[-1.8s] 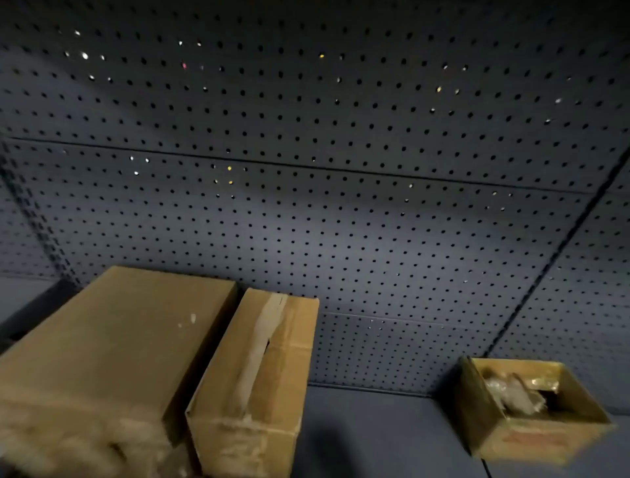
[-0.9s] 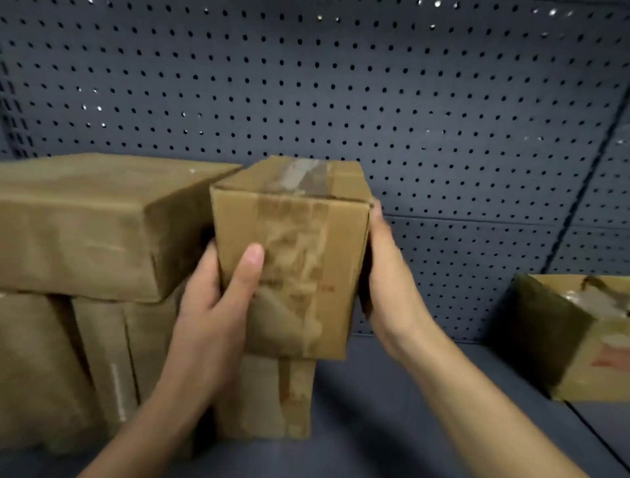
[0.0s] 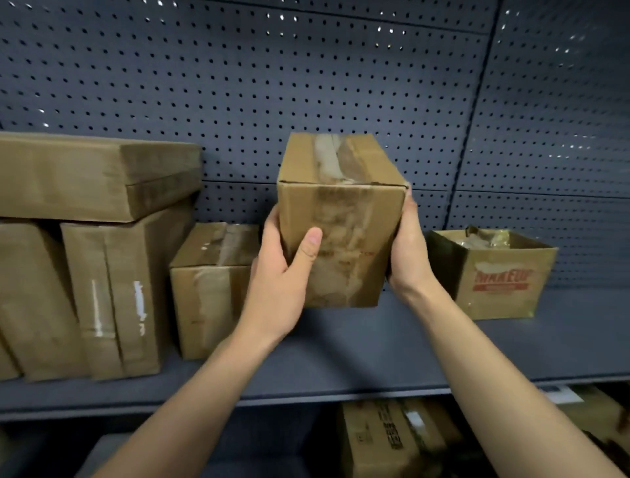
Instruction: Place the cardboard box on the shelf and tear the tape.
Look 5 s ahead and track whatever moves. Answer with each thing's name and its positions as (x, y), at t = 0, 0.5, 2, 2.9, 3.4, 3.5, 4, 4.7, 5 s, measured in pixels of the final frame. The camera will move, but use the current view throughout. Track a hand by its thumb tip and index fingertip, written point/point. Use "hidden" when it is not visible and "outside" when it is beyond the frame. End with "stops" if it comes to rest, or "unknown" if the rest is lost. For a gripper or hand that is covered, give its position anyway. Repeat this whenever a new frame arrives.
small brown cardboard box with red print: (340, 222) (333, 295) (335, 299) stops
left hand: (316, 229)/(296, 201) (311, 299)/(297, 272) (296, 298)/(308, 272) stops
right hand: (398, 184)/(352, 186) (380, 264)/(345, 263) (317, 304)/(339, 277) (319, 302)/(337, 277) (315, 306)/(332, 284) (317, 303)/(329, 294) (324, 301)/(327, 302) (323, 300)/(327, 301) (335, 297)/(334, 298)

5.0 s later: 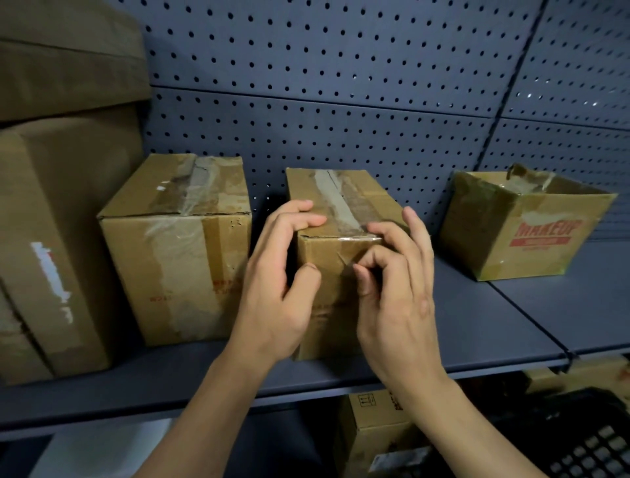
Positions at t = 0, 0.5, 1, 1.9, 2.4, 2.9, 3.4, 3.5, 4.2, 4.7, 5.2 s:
small brown cardboard box with red print: (343, 258) (343, 259) (343, 258) (351, 262) (354, 261) (357, 263) (364, 262) (359, 262) (369, 275) (365, 270) (364, 267)
clear packing tape: (348, 215) (348, 215) (348, 215) (369, 218) (383, 221) (364, 190) (374, 181) (365, 183) (351, 183) (384, 174) (406, 166)
left hand: (309, 261)/(322, 223) (310, 260)/(323, 223) (315, 255)/(321, 221) (320, 222)/(324, 232) (320, 224)/(326, 230) (319, 224)/(327, 226) (326, 225)/(351, 228) (316, 223)/(342, 225) (400, 251)/(341, 229) stops
right hand: (364, 261)/(361, 262) (340, 275)/(354, 269) (332, 275)/(354, 263) (408, 209)/(408, 206) (370, 274)/(366, 236) (387, 172)/(385, 199) (388, 175)/(388, 199) (385, 174)/(384, 197) (356, 176)/(354, 191) (392, 147)/(388, 157) (426, 113)/(420, 121)

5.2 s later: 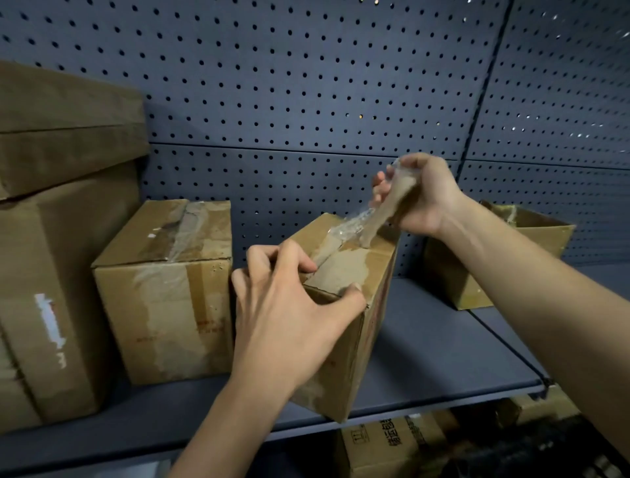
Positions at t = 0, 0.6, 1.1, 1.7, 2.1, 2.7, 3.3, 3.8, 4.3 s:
small brown cardboard box with red print: (337, 307) (340, 307) (340, 305) (345, 278) (359, 259) (371, 259) (360, 265) (355, 280) (338, 284)
clear packing tape: (379, 209) (350, 227) (360, 215) (371, 188) (390, 157) (380, 168) (394, 155) (372, 172) (350, 196)
left hand: (363, 292)/(318, 271) (362, 292)/(318, 271) (361, 296)/(317, 272) (375, 316)/(324, 276) (389, 340)/(338, 245) (409, 291)/(307, 190) (402, 345)/(305, 234) (405, 321)/(302, 215) (390, 307)/(300, 208)
right hand: (393, 164)/(387, 171) (335, 243)/(324, 217) (357, 214)/(347, 217) (386, 165)/(379, 186) (395, 135)/(393, 162) (385, 157)/(383, 161) (408, 126)/(401, 132) (374, 140)/(350, 140) (348, 160)/(332, 165)

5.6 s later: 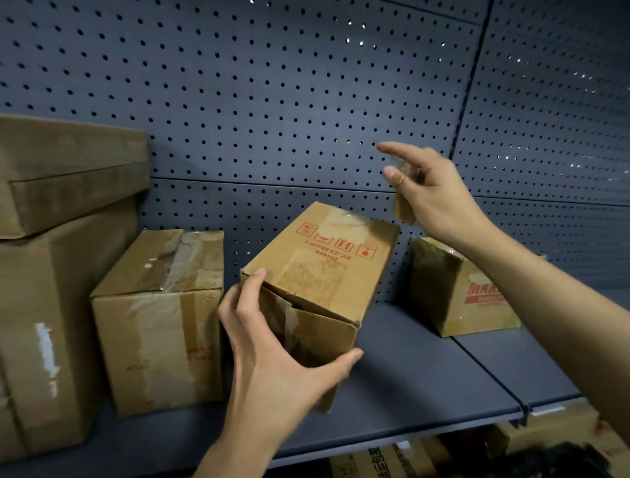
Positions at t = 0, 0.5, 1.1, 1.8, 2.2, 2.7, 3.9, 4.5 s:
small brown cardboard box with red print: (320, 291) (318, 289) (321, 270) (322, 286) (319, 310) (323, 308) (327, 301) (338, 296)
clear packing tape: (406, 187) (386, 213) (389, 211) (369, 233) (352, 270) (351, 267) (373, 257) (381, 271)
left hand: (363, 367)/(267, 262) (362, 365)/(262, 265) (316, 314)/(269, 294) (383, 359)/(278, 253) (369, 383)/(279, 285) (370, 388)/(285, 284) (352, 385)/(292, 271) (332, 385)/(311, 260)
right hand: (389, 165)/(379, 142) (353, 232)/(347, 205) (349, 223)/(340, 192) (343, 254)/(328, 220) (333, 282)/(326, 243) (334, 289)/(337, 249) (349, 276)/(338, 238) (373, 285)/(336, 235)

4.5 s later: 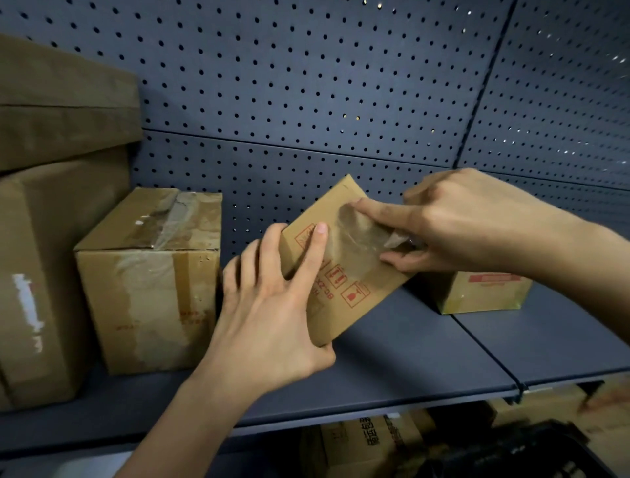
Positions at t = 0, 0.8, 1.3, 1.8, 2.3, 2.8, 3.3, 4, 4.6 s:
small brown cardboard box with red print: (343, 264) (352, 269) (355, 269) (348, 267) (352, 271) (346, 274) (337, 281) (328, 275) (316, 287)
clear packing tape: (392, 239) (378, 237) (372, 235) (366, 232) (376, 226) (384, 221) (366, 242) (354, 246) (346, 237)
left hand: (331, 354)/(316, 224) (330, 361)/(324, 227) (333, 360)/(327, 229) (327, 362)/(317, 230) (328, 363)/(318, 233) (337, 369)/(308, 240) (357, 376)/(295, 250) (363, 337)/(293, 231) (357, 337)/(300, 237)
right hand: (382, 253)/(345, 198) (370, 250)/(334, 216) (343, 222)/(352, 211) (360, 226)/(355, 208) (349, 231)/(352, 229) (381, 198)/(384, 214) (338, 264)/(362, 245) (348, 226)/(357, 230) (343, 211)/(354, 213)

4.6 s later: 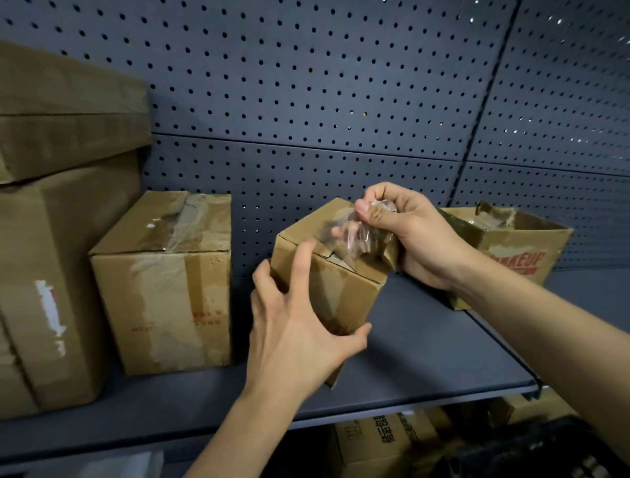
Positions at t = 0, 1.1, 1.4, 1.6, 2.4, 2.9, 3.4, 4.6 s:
small brown cardboard box with red print: (330, 286) (356, 306) (358, 300) (356, 299) (365, 302) (365, 297) (370, 276) (368, 246)
clear packing tape: (359, 235) (364, 232) (394, 205) (395, 212) (388, 221) (404, 205) (437, 180) (447, 136)
left hand: (373, 335)/(313, 236) (371, 280)/(318, 255) (362, 294)/(309, 263) (361, 290)/(311, 263) (361, 288)/(312, 254) (352, 296)/(305, 260) (362, 313)/(300, 253) (397, 321)/(324, 215)
right hand: (355, 208)/(367, 210) (351, 206)/(361, 210) (419, 147)/(423, 151) (426, 166)/(419, 168) (373, 229)/(400, 228) (427, 188)/(434, 180) (452, 139)/(463, 143) (467, 103)/(477, 86)

